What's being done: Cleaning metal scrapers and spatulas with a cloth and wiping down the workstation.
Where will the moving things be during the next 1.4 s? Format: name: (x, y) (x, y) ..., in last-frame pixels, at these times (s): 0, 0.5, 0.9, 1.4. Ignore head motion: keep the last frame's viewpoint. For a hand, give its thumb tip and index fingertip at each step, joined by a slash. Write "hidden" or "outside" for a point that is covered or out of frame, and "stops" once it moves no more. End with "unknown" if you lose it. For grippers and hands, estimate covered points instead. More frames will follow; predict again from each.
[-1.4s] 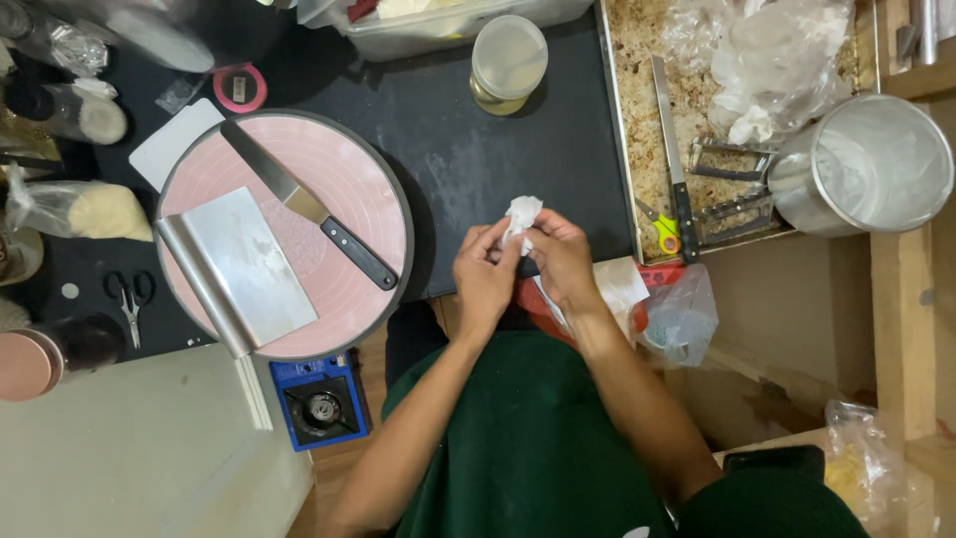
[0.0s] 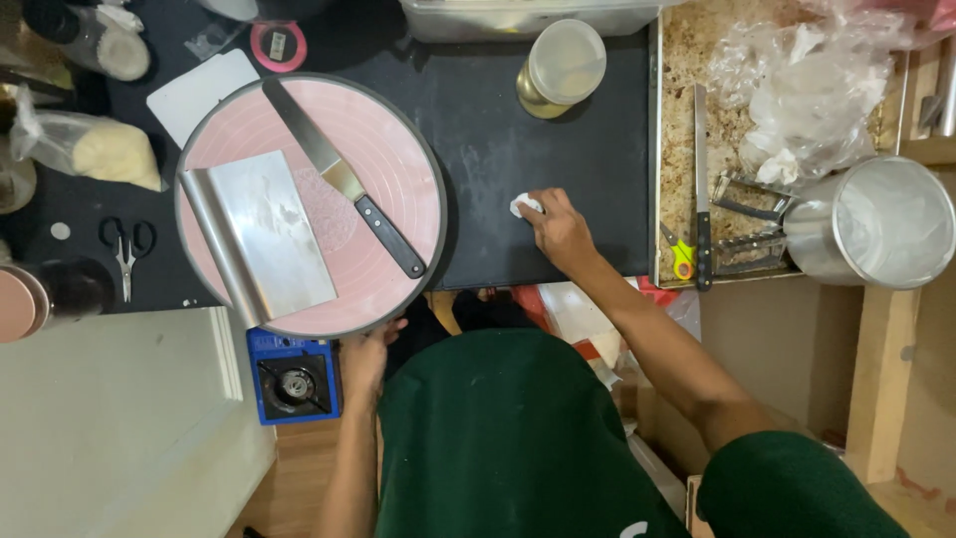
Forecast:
left hand: (384, 319)/(390, 307) (375, 326)/(388, 319) (359, 329)/(372, 322) (356, 335)/(367, 325)

